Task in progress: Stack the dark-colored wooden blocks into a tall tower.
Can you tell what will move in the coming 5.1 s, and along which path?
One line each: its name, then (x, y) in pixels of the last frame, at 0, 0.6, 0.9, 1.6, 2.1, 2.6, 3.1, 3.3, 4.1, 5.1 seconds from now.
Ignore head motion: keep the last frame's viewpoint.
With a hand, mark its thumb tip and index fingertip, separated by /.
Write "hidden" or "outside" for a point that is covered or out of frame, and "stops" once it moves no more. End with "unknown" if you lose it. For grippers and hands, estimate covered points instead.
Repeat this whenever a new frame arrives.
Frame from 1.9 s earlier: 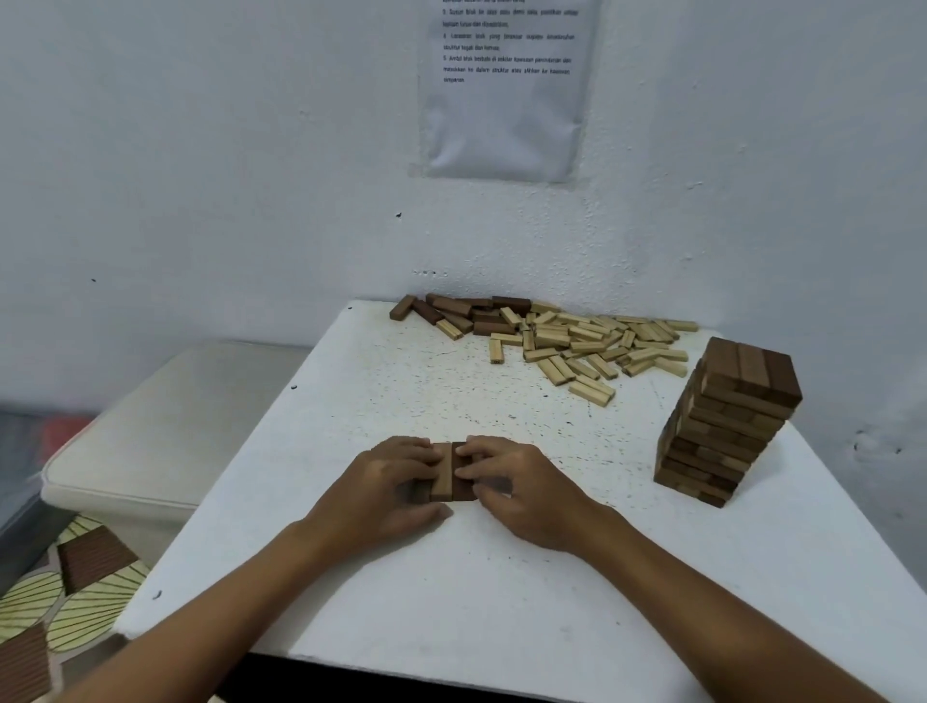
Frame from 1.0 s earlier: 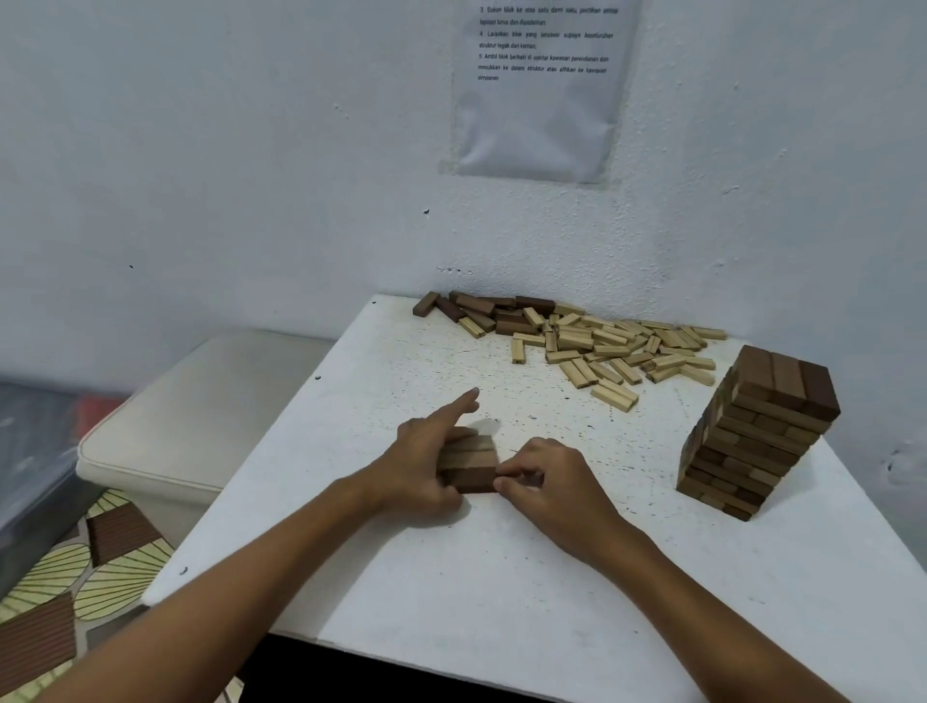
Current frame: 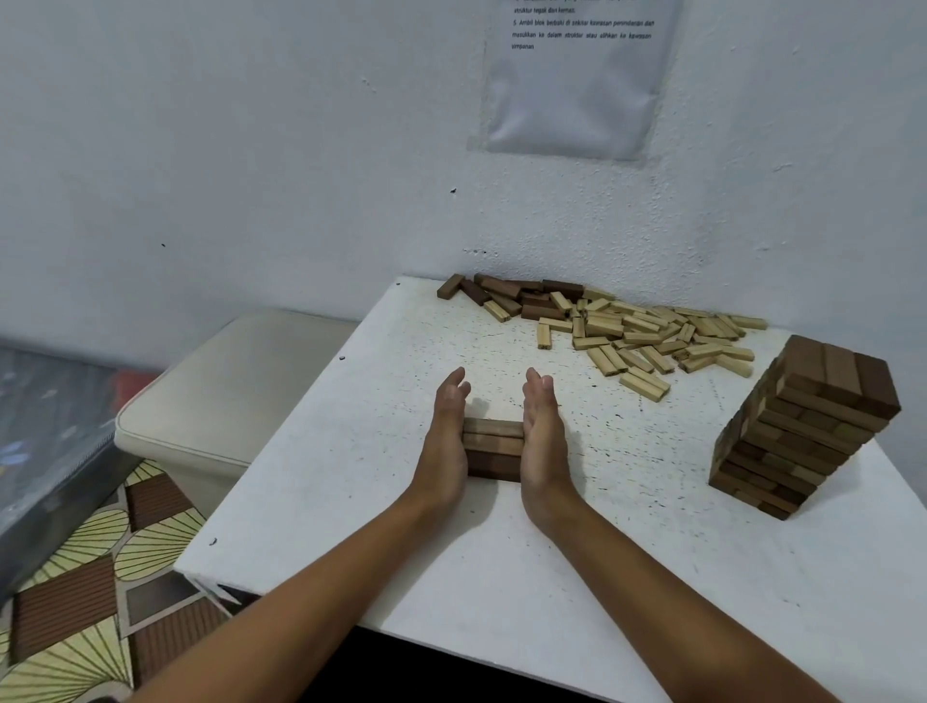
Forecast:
row of three brown wooden blocks: (492, 448) (494, 446) (494, 445) (512, 424) (641, 314) (842, 333) (843, 347) (840, 347) (834, 354) (836, 355)
left hand: (460, 385)/(473, 360) (473, 482)/(469, 394) (475, 478)/(470, 397) (494, 453)/(490, 383) (626, 342)/(626, 263) (833, 358)/(823, 283) (832, 372)/(826, 298) (838, 371)/(822, 298) (823, 376)/(819, 301) (824, 377)/(818, 311)
right hand: (534, 376)/(525, 363) (506, 487)/(518, 386) (505, 480)/(522, 382) (528, 458)/(537, 375) (659, 353)/(685, 257) (878, 374)/(893, 287) (880, 387)/(896, 304) (876, 387)/(894, 303) (867, 392)/(891, 309) (867, 394)/(894, 310)

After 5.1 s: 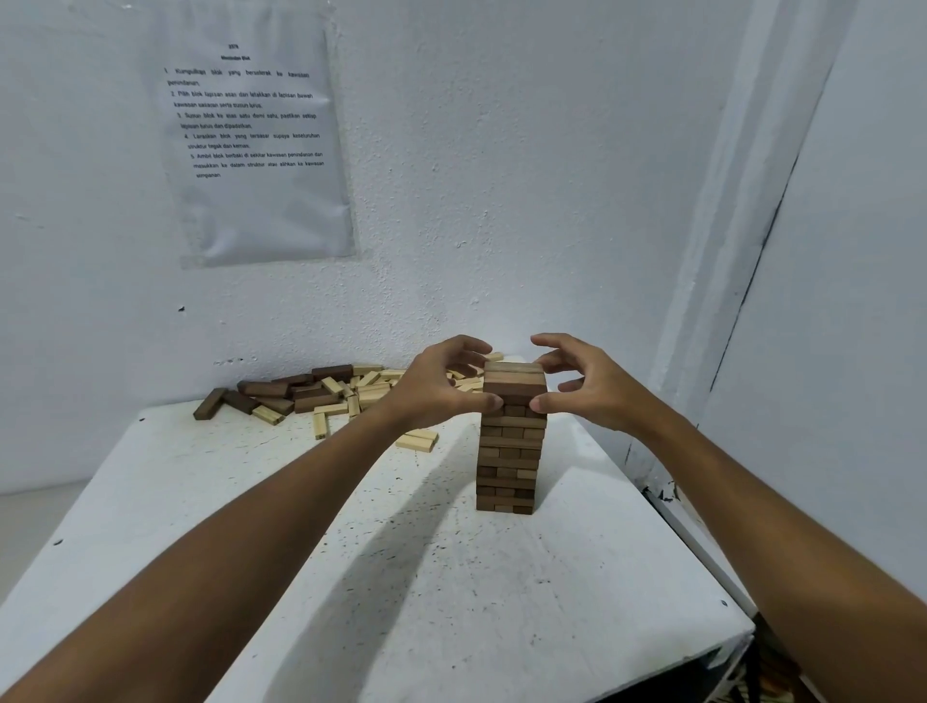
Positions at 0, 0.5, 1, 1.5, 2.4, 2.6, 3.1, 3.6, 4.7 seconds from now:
row of three dark wooden blocks: (239, 401) (239, 401) (239, 401) (239, 401) (235, 404) (226, 415) (205, 479) (213, 517) (254, 618)
left hand: (500, 402)/(491, 351) (477, 383)/(468, 352) (328, 414)/(322, 385) (233, 476)/(225, 452) (237, 415)/(243, 414) (221, 415)/(232, 412) (202, 498)/(211, 503) (220, 547)/(198, 489) (258, 660)/(254, 570)
right hand: (529, 404)/(529, 340) (520, 351)/(525, 317) (378, 364)/(378, 327) (299, 436)/(298, 409) (272, 398)/(254, 391) (266, 405)/(254, 399) (221, 482)/(228, 488) (242, 527)/(213, 479) (265, 655)/(251, 583)

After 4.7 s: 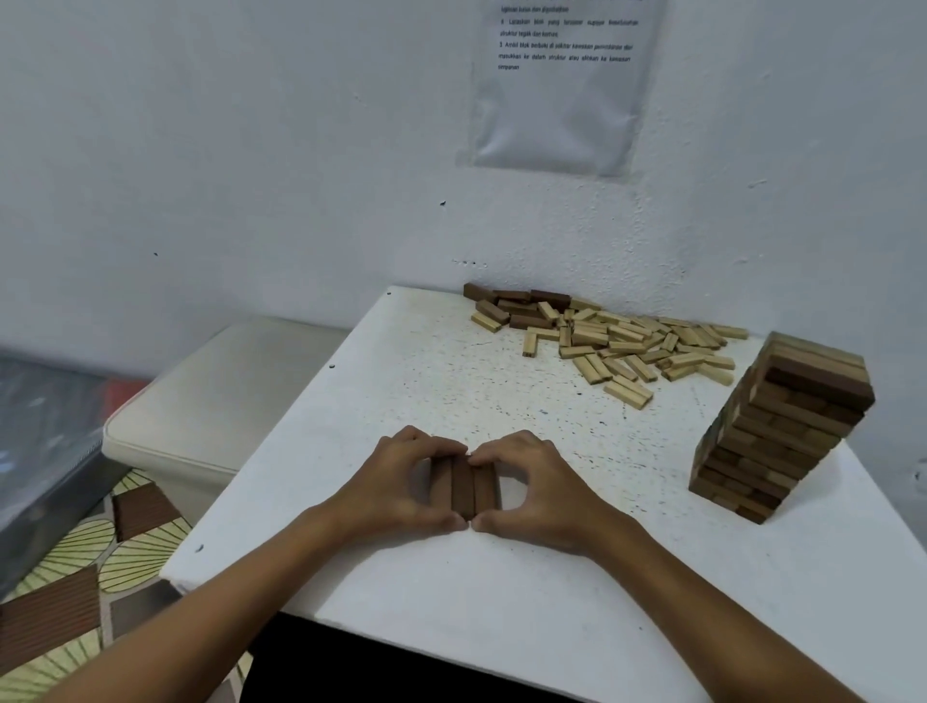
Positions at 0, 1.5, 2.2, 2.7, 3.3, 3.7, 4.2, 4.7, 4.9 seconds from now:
row of three dark wooden blocks: (463, 487) (466, 488) (466, 488) (465, 487) (478, 450) (598, 318) (819, 299) (835, 335) (827, 341)
left hand: (464, 522)/(469, 448) (454, 530)/(451, 409) (463, 529)/(459, 415) (461, 526)/(456, 415) (476, 489)/(477, 388) (594, 359)/(600, 248) (807, 336)/(827, 215) (817, 362)/(839, 266) (814, 368)/(831, 273)
right hand: (470, 521)/(465, 458) (478, 530)/(477, 415) (468, 525)/(474, 412) (468, 527)/(475, 406) (482, 484)/(481, 372) (600, 353)/(613, 231) (819, 332)/(843, 212) (853, 366)/(861, 264) (829, 373)/(850, 275)

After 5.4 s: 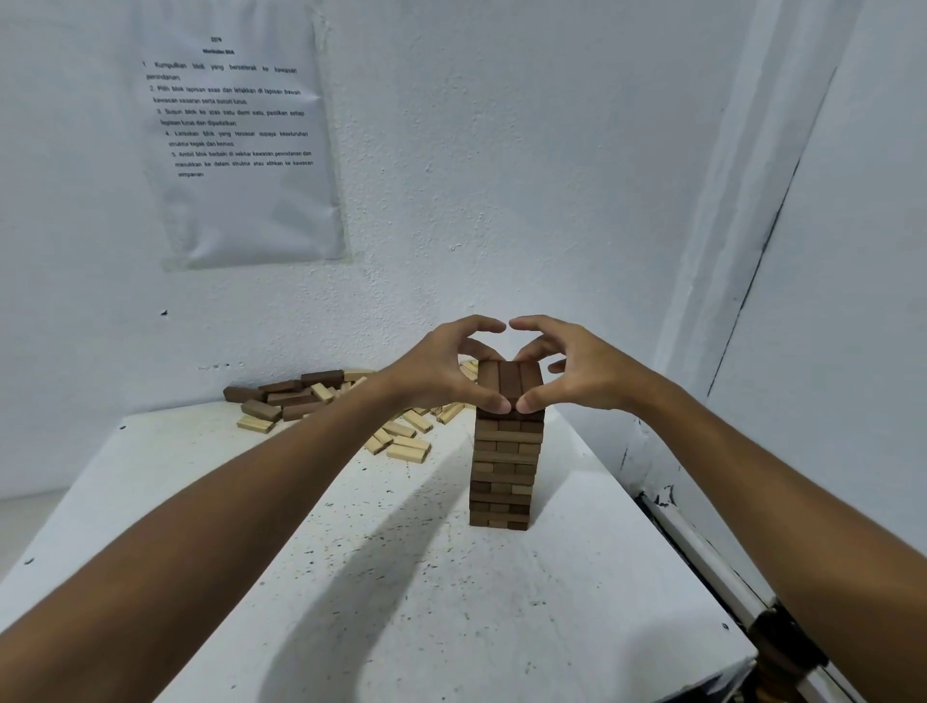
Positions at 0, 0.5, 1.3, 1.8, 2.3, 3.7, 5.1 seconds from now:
row of three dark wooden blocks: hidden hidden hidden hidden hidden (293, 408) (255, 462)
left hand: (508, 406)/(502, 329) (508, 404)/(505, 331) (491, 415)/(494, 339) (494, 410)/(490, 345) (492, 406)/(487, 347) (238, 471)/(231, 448) (174, 448)/(179, 457)
right hand: (513, 407)/(506, 324) (515, 406)/(511, 324) (541, 386)/(523, 327) (533, 401)/(527, 333) (527, 381)/(525, 332) (288, 440)/(290, 417) (270, 453)/(252, 470)

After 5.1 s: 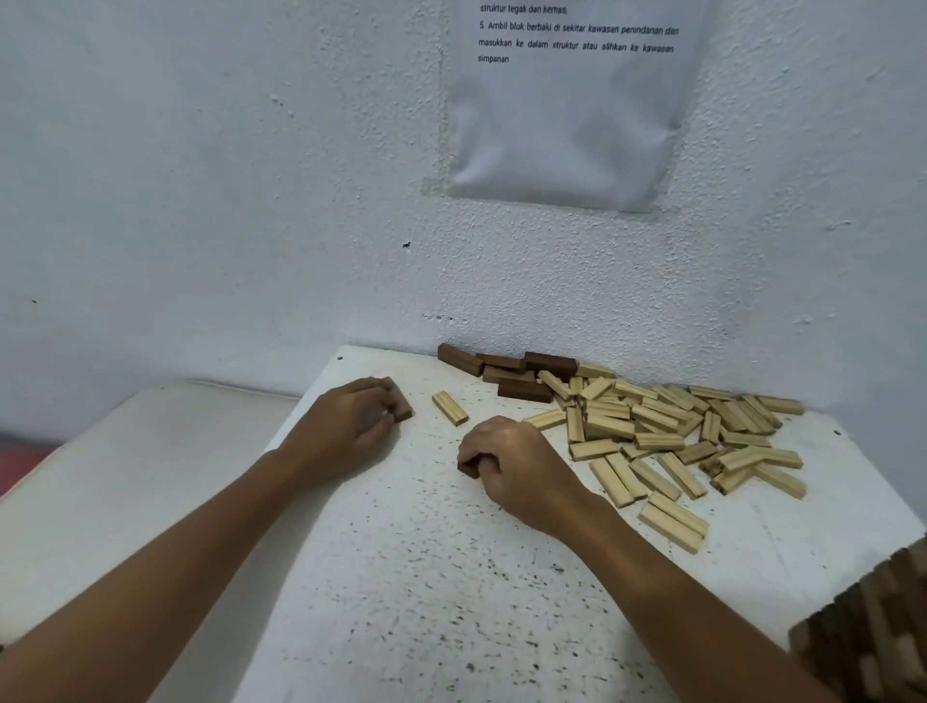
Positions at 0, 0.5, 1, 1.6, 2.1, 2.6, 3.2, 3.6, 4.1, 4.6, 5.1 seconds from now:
row of three dark wooden blocks: (471, 464) (465, 478) (460, 480) (406, 578) (414, 581) (436, 606) (430, 634) (433, 640) (446, 698) (437, 695) (435, 698)
left hand: (390, 414)/(390, 422) (401, 502)/(399, 476) (449, 530)/(459, 468) (394, 631)/(426, 552) (392, 647)/(409, 532) outside/(454, 571) (435, 676)/(434, 549) (502, 676)/(428, 517) outside/(480, 535) (383, 581)/(411, 511) outside/(402, 557)
right hand: (490, 459)/(463, 469) (500, 404)/(502, 371) (507, 447)/(478, 440) (494, 538)/(456, 537) (464, 606)/(454, 538) (475, 646)/(451, 544) (468, 679)/(447, 531) (494, 596)/(473, 521) (539, 595)/(505, 579) (506, 548)/(492, 503) (482, 620)/(484, 525)

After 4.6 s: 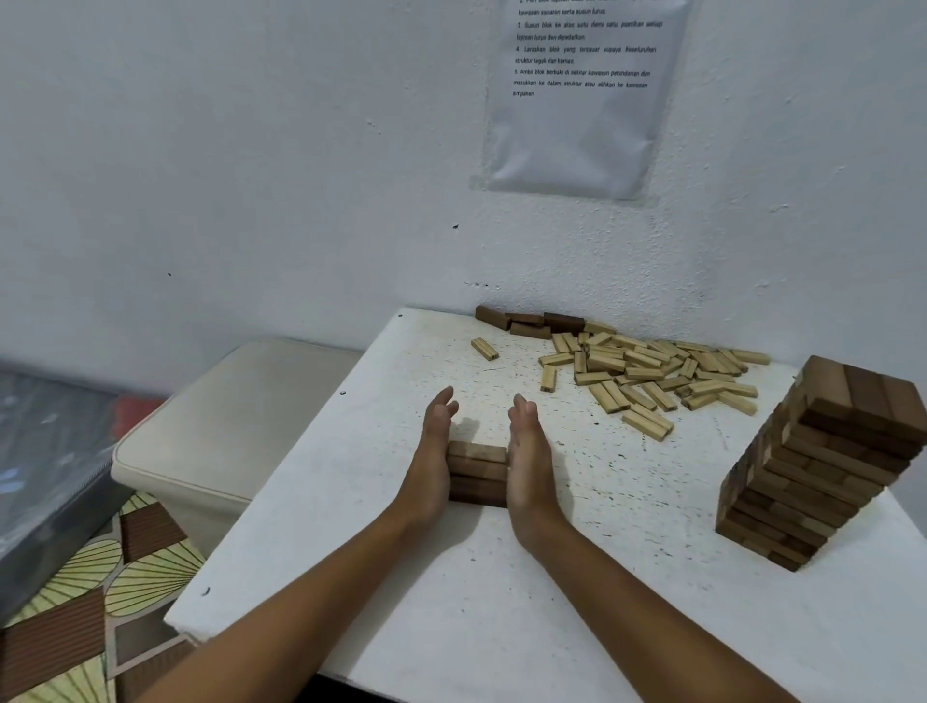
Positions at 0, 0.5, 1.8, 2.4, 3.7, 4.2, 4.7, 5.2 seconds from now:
row of three dark wooden blocks: (478, 474) (477, 473) (475, 473) (477, 474) (477, 474) (478, 473) (495, 428) (680, 288)
left hand: (449, 399)/(461, 382) (459, 486)/(455, 412) (459, 505)/(452, 432) (433, 399)/(440, 381) (460, 448)/(447, 395) (454, 501)/(454, 405) (469, 456)/(474, 371) (645, 315)/(646, 219)
right hand: (522, 403)/(514, 391) (506, 456)/(508, 402) (486, 511)/(497, 408) (539, 399)/(534, 378) (511, 433)/(523, 388) (489, 510)/(502, 397) (511, 461)/(521, 356) (692, 331)/(717, 206)

